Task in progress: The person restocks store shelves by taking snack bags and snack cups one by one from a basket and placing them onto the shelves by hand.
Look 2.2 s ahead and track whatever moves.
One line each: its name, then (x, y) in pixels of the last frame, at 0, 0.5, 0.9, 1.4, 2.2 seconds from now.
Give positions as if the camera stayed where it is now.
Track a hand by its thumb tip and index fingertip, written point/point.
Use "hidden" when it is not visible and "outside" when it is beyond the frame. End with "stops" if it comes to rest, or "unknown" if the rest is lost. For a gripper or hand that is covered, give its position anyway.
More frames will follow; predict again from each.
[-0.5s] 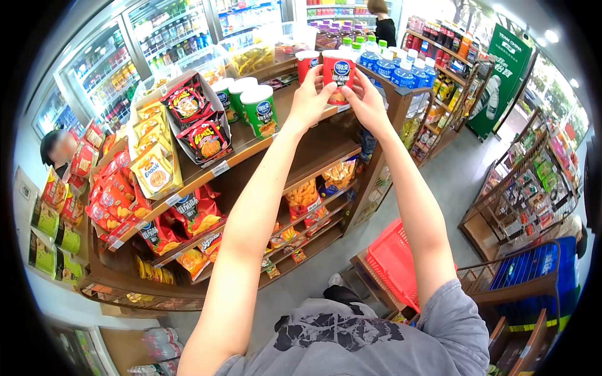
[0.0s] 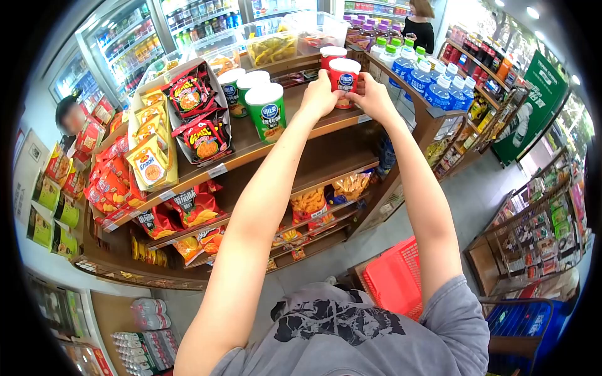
left hand: (342, 91)/(327, 76) (337, 99)/(315, 75) (348, 126)/(331, 99) (349, 230)/(353, 222) (456, 372)/(462, 369)
right hand: (348, 94)/(357, 77) (352, 95)/(365, 71) (377, 117)/(383, 103) (391, 242)/(391, 232) outside

